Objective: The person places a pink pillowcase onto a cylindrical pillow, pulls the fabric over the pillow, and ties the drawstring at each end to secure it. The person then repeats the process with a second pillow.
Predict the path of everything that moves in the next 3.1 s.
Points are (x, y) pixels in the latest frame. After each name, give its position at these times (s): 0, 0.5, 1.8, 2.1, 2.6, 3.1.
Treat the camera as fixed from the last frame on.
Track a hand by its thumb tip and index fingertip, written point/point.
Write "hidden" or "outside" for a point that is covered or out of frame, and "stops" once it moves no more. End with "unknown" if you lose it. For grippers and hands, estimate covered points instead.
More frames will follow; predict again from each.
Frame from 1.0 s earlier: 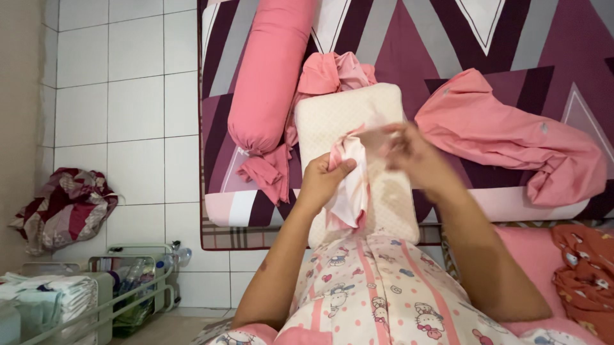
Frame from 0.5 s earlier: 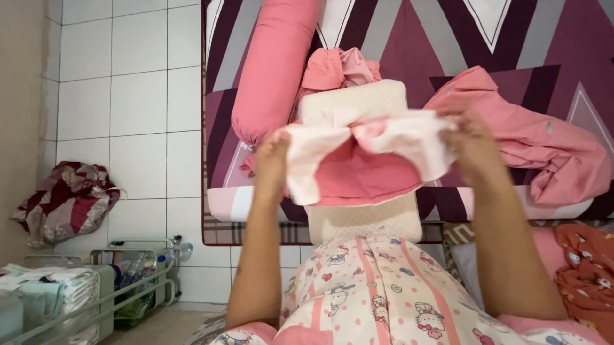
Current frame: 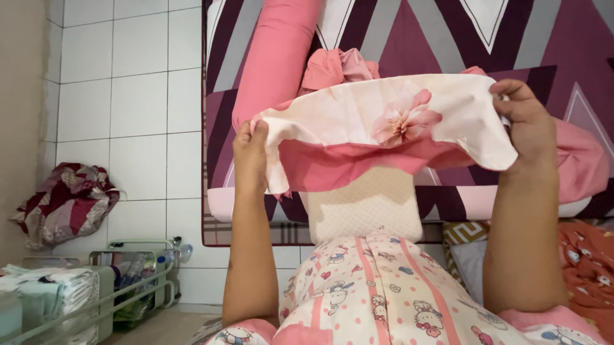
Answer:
pink and white floral pillowcase: (384, 132) (399, 126) (383, 129) (404, 112) (403, 65) (406, 160)
left hand: (265, 122)/(270, 123) (382, 184)/(371, 128) (352, 81)/(344, 93) (326, 94)/(329, 64) (215, 12)/(228, 6) (223, 153)/(232, 160)
right hand: (497, 102)/(497, 90) (452, 116)/(438, 92) (446, 127)/(431, 105) (504, 70)/(487, 59) (596, 70)/(585, 54) (601, 67)/(601, 55)

